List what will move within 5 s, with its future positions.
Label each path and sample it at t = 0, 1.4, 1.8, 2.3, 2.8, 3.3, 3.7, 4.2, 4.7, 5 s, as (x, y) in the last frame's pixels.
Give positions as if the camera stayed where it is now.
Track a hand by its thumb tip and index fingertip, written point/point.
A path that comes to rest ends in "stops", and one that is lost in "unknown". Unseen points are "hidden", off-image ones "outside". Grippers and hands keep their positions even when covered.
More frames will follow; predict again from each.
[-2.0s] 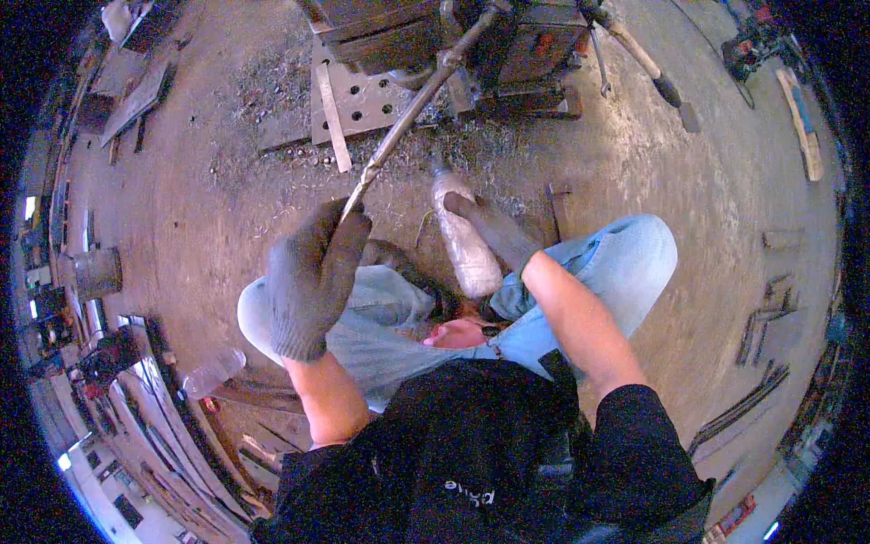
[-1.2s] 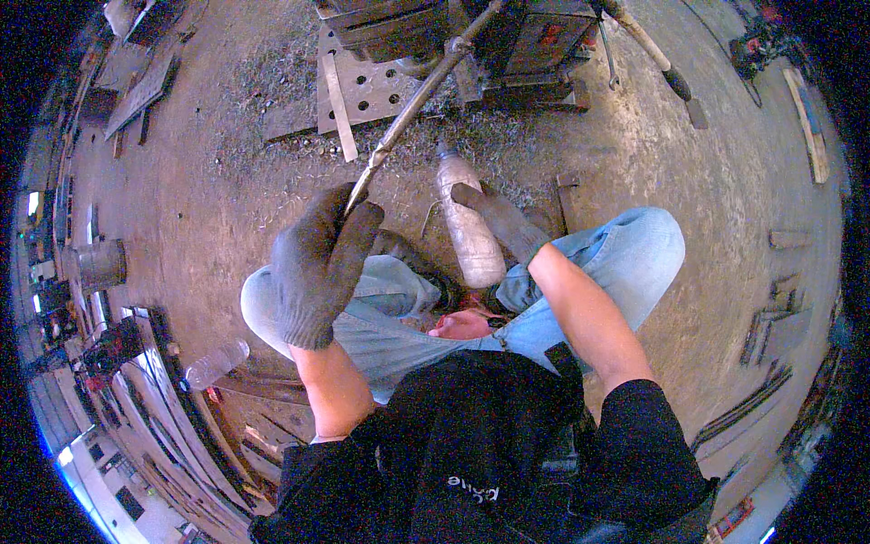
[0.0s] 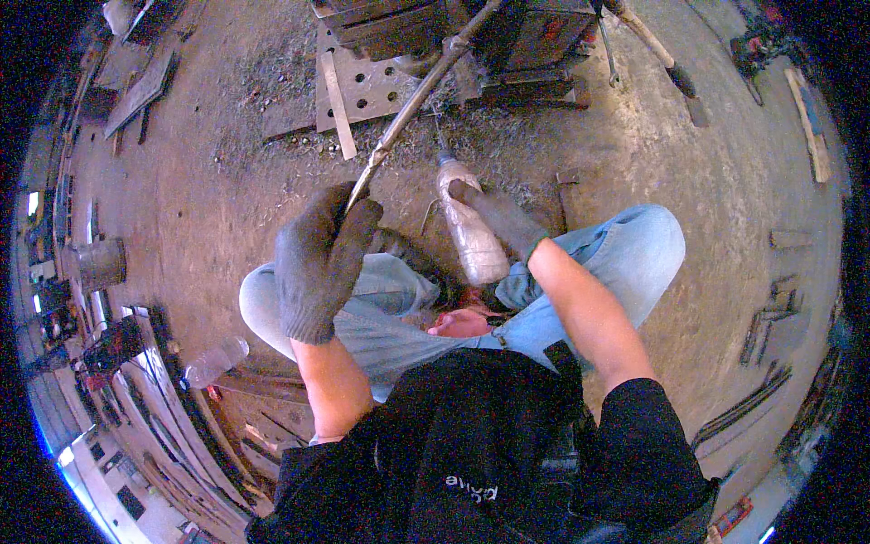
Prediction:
metal drill feed handle: (406, 116) (411, 116) (413, 115) (416, 117) (430, 111) (428, 110) (437, 104) (443, 106) stops
left hand: (368, 207)/(360, 199) (373, 207)/(363, 199) (375, 206)/(367, 196) (378, 207)/(368, 195) (381, 210)/(373, 200) (383, 208)/(372, 200) (386, 207)/(377, 198) (390, 207)/(387, 204) stops

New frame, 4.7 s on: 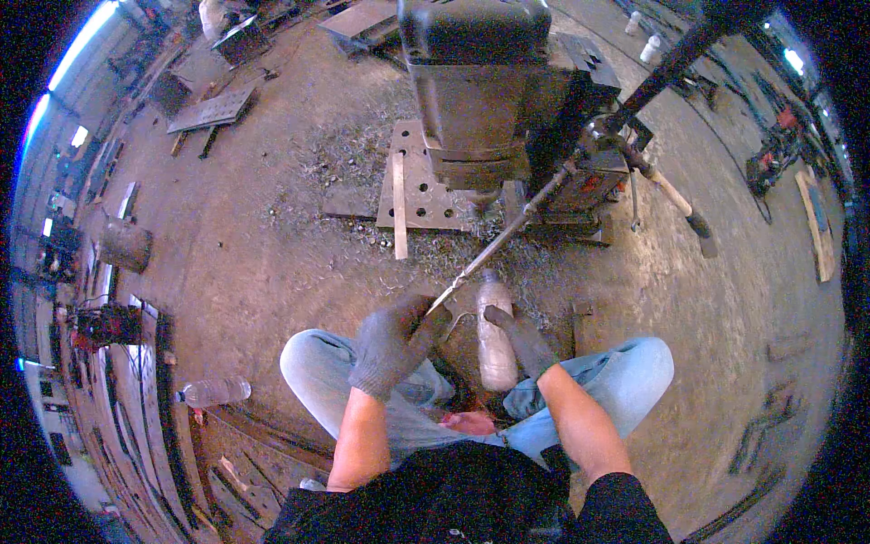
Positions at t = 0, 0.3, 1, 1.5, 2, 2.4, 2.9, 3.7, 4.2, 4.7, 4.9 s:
right hand: (488, 311)/(494, 311) (485, 314)/(494, 319) (488, 311)/(493, 308) (497, 306)/(503, 310) (495, 310)/(506, 316) (492, 310)/(504, 316) (491, 312)/(506, 322) (489, 312)/(503, 328) (491, 312)/(508, 330) (489, 313)/(503, 317) (487, 312)/(505, 311)

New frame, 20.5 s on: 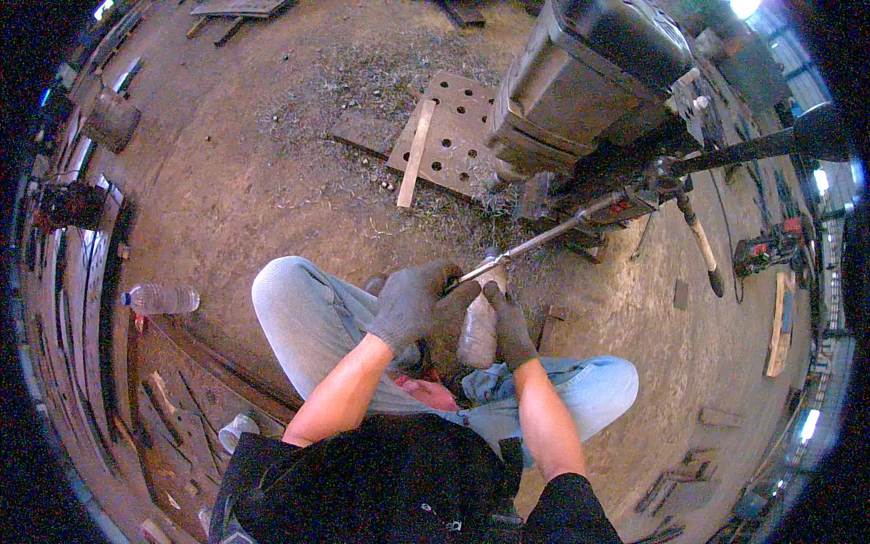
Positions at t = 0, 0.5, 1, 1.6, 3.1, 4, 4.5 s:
cloudy plastic squirt bottle: (481, 313) (480, 313) (478, 313) (481, 313) (599, 301) hidden hidden
metal drill feed handle: (544, 237) (544, 236) (544, 237) (543, 237) (537, 230) (523, 213) (526, 217)
left hand: (474, 289)/(455, 282) (472, 287)/(454, 279) (472, 287)/(454, 277) (474, 287)/(453, 279) (465, 283)/(450, 277) (449, 274)/(441, 273) (372, 264)/(404, 244)
right hand: (489, 285)/(486, 294) (489, 284)/(485, 292) (485, 286)/(491, 294) (482, 288)/(490, 297) (629, 300)/(614, 279) (571, 400)/(572, 398) (572, 427)/(582, 426)

